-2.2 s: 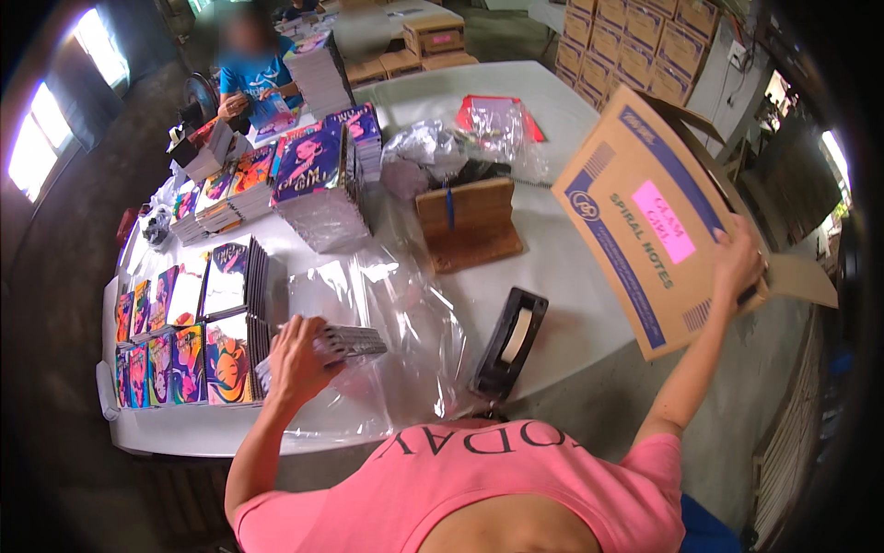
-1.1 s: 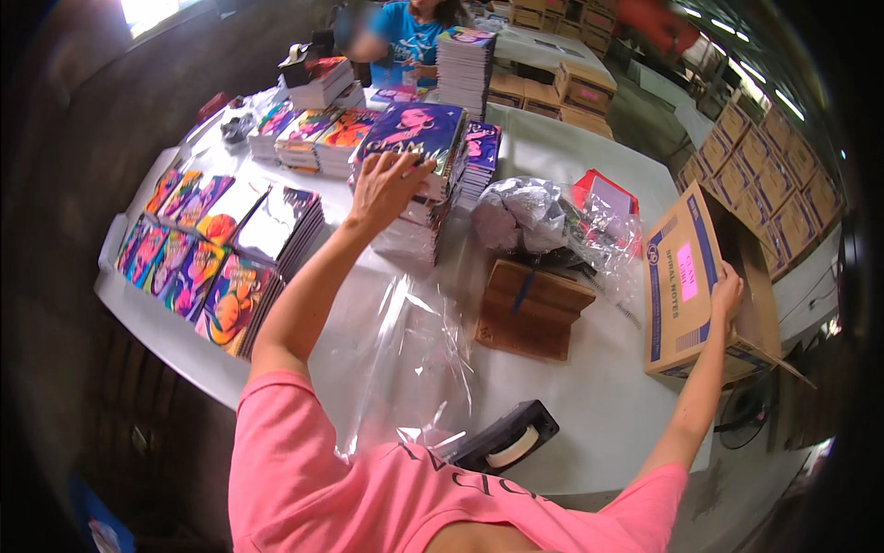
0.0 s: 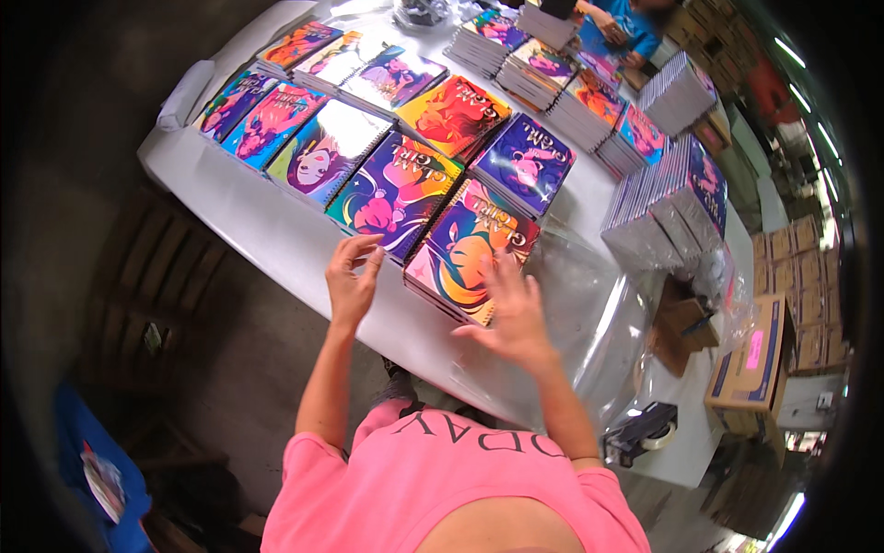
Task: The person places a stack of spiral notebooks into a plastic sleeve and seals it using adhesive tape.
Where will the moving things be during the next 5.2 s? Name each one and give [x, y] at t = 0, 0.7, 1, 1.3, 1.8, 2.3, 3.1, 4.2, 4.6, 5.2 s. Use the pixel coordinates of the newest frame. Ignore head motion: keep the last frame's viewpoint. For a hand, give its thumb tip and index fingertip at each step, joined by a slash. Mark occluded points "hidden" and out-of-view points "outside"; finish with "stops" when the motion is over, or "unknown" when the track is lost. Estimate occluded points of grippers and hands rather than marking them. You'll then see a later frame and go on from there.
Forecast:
stack of Glam Girl spiral notebooks: [470, 249] [426, 332] [330, 285] [264, 259] [211, 247] [228, 255] [216, 248] [234, 154] [241, 151] [266, 164]
purple and green spiral notebook: [394, 194] [386, 184] [409, 180] [295, 177] [216, 254] hidden hidden hidden hidden hidden
lilac and lime spiral notebook: [329, 152] [329, 152] [329, 152] [326, 149] [320, 145] [211, 247] hidden hidden hidden hidden
blue and pink spiral notebook: [276, 124] [276, 124] [276, 124] [276, 124] [276, 124] [285, 126] [212, 248] hidden hidden hidden
orange and violet spiral notebook: [300, 44] [300, 44] [300, 44] [300, 44] [300, 44] [300, 44] [300, 44] [230, 146] [243, 150] hidden
cream and yellow spiral notebook: [341, 58] [341, 58] [341, 58] [341, 58] [341, 58] [341, 58] [341, 58] [341, 58] [294, 44] [255, 153]
lavender spiral notebook: [395, 76] [395, 76] [395, 76] [395, 76] [395, 76] [395, 76] [395, 76] [395, 76] [395, 76] [366, 71]
left hand: [381, 251]/[379, 237] [307, 316]/[362, 275] [278, 339]/[296, 283] [223, 257]/[248, 217] [179, 240]/[196, 223] [185, 262]/[209, 233] [180, 257]/[201, 237] [190, 175]/[207, 151] [197, 160]/[221, 140] [217, 152]/[250, 136]
right hand: [465, 326]/[488, 256] [402, 210]/[408, 164] [379, 230]/[380, 202] [282, 246]/[264, 216] [320, 186]/[335, 168] [256, 156]/[259, 121] [205, 141]/[209, 127] [242, 127]/[235, 113] [310, 54]/[309, 47] [365, 97]/[361, 82]

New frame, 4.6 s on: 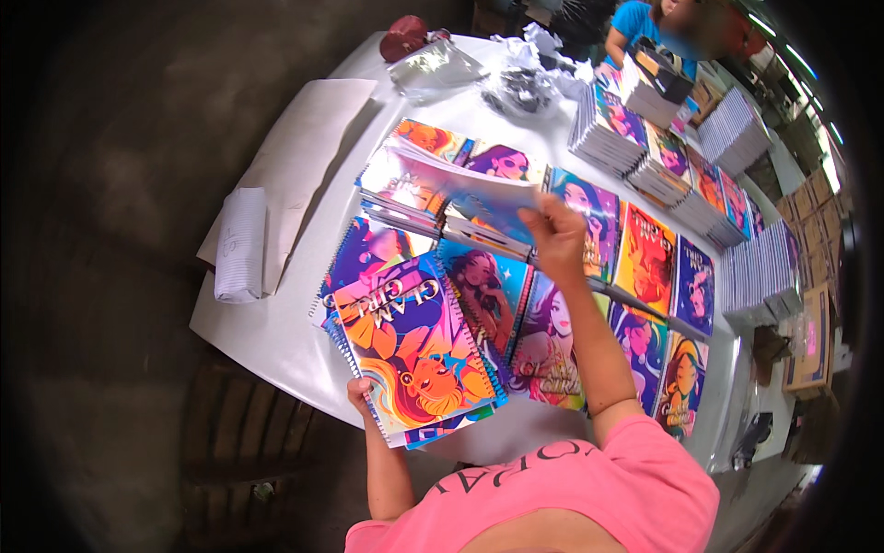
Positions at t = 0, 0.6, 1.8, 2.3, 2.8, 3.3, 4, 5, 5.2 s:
stack of Glam Girl spiral notebooks: [412, 346] [473, 367] [566, 411] [593, 444] [692, 446] [735, 457] [723, 422] [753, 433] [760, 476]
cream and yellow spiral notebook: [463, 187] [470, 367] hidden hidden hidden hidden hidden hidden hidden
lavender spiral notebook: [587, 221] [567, 226] hidden hidden hidden hidden hidden hidden hidden
red and yellow spiral notebook: [646, 259] [646, 259] [534, 397] [576, 446] hidden hidden hidden hidden hidden
dark purple spiral notebook: [695, 285] [695, 285] [695, 285] [719, 308] [712, 449] [746, 457] hidden hidden hidden
left hand: [359, 380]/[377, 339] [408, 376]/[441, 338] [515, 412]/[548, 379] [555, 473]/[574, 433] [652, 443]/[669, 415] [729, 425]/[736, 407] [722, 450]/[722, 402] [753, 461]/[761, 418] [808, 435]/[810, 413]
right hand: [512, 217]/[509, 204] [574, 263]/[568, 244] [660, 340]/[656, 337] [706, 332]/[714, 317] [703, 489]/[705, 485] [730, 478]/[753, 461] [699, 443]/[722, 416] [732, 452]/[735, 429] [750, 487]/[752, 469]

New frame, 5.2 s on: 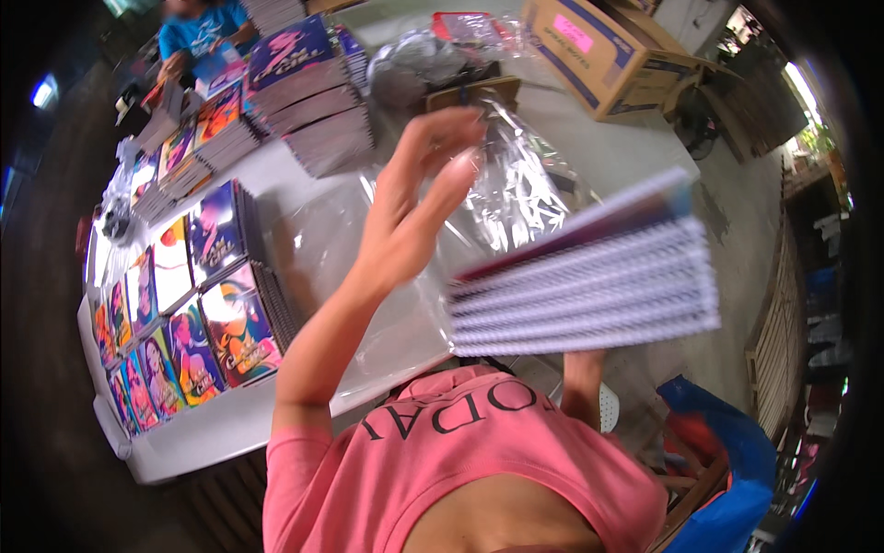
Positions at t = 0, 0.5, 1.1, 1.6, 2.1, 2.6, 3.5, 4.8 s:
stack of Glam Girl spiral notebooks: [587, 276] [648, 425] [662, 369] [628, 308] [484, 244] [591, 213] [489, 219] [445, 238]
clear plastic sleeve: [525, 187] [520, 216] [399, 258] [404, 263] [361, 275] [389, 271] [365, 284] [375, 281]
left hand: [486, 175]/[478, 124] [579, 215]/[568, 179] [308, 303]/[340, 276] [420, 308]/[407, 265] [328, 308]/[300, 280] [438, 314]/[423, 289] [324, 302]/[288, 293] [354, 301]/[311, 286]
right hand: [562, 316]/[562, 274] [616, 429]/[624, 407] [640, 394]/[650, 363] [583, 319]/[581, 282] [519, 288]/[508, 251] [586, 268]/[593, 228] [543, 251]/[506, 227] [458, 234]/[453, 229]

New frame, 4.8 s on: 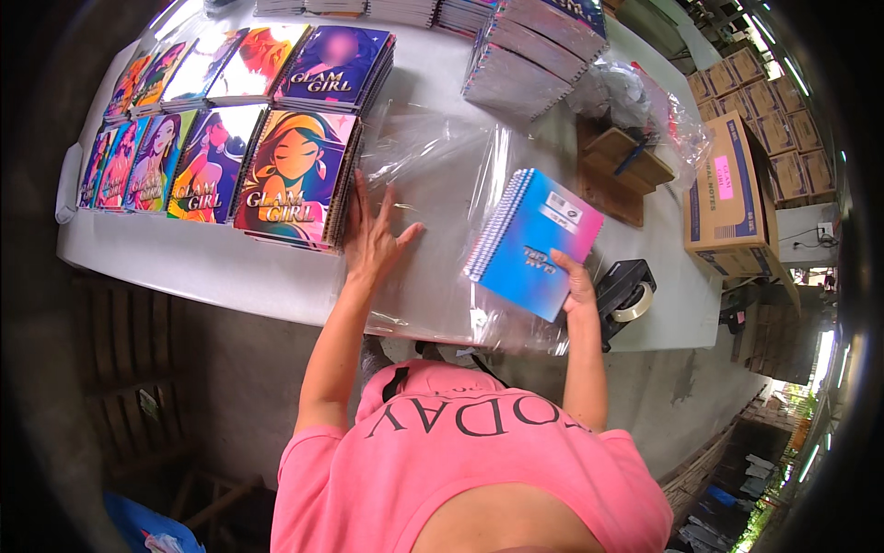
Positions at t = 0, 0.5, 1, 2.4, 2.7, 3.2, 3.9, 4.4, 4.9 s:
stack of Glam Girl spiral notebooks: [536, 245] [552, 254] [677, 312] [535, 276] [538, 277] [542, 257] [503, 221] [526, 245] [474, 223]
clear plastic sleeve: [449, 228] [451, 228] [460, 234] [442, 227] [435, 227] [430, 225] [419, 219] [430, 220] [436, 228]
left hand: [420, 230]/[392, 185] [453, 216]/[468, 202] [563, 346]/[572, 309] [471, 284]/[477, 234] [392, 188]/[382, 180] [377, 229]/[414, 198] [359, 206]/[374, 168] [358, 221]/[357, 144] [363, 231]/[364, 149]
right hand: [553, 252]/[544, 242] [572, 267]/[568, 254] [684, 366]/[685, 336] [551, 293]/[546, 274] [559, 297]/[548, 281] [562, 273]/[550, 256] [528, 233]/[516, 220] [544, 249]/[536, 240] [493, 222]/[488, 214]

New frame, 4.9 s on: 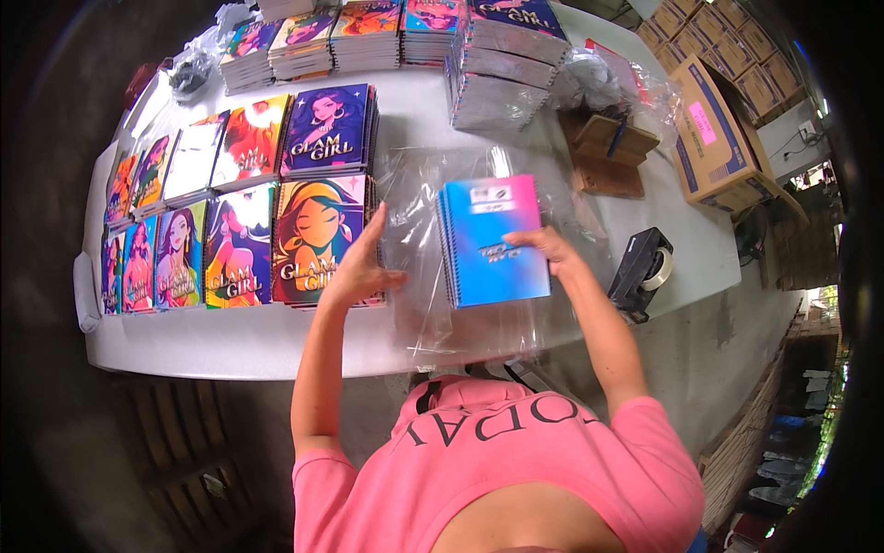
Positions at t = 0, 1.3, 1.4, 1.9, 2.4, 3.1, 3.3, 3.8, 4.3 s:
clear plastic sleeve: [463, 256] [481, 257] stops
left hand: [401, 279]/[379, 204] [499, 267]/[481, 191] [501, 274]/[481, 197] [521, 284]/[472, 204] [480, 276]/[474, 245] [475, 236]/[474, 200] [498, 309]/[495, 253] [516, 291]/[507, 237] [474, 270]/[467, 222]
right hand: [512, 235]/[504, 228] [491, 244]/[494, 236] [492, 245]/[495, 238] [488, 229]/[526, 205] [498, 228]/[532, 199] [500, 220]/[526, 187] [494, 205]/[504, 172] [497, 198]/[521, 173] [499, 237]/[529, 203]

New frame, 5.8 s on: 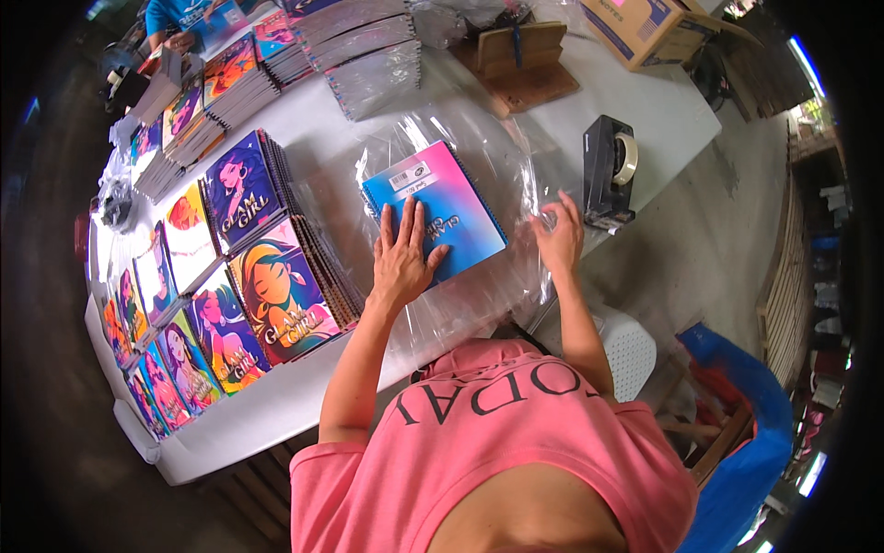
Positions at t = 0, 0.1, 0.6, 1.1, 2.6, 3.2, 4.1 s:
clear plastic sleeve: [456, 228] [455, 223] [445, 222] [438, 233] [440, 219] stops
left hand: [445, 246]/[417, 205] [447, 244]/[419, 203] [449, 245]/[419, 204] [444, 247]/[460, 188] [438, 215]/[435, 221] [446, 216]/[443, 216] [468, 239]/[425, 179]
right hand: [537, 216]/[545, 209] [535, 211]/[547, 207] [525, 217]/[525, 203] [455, 240]/[454, 221] [422, 121]/[413, 102] [464, 193]/[417, 193] [444, 210]/[415, 200]

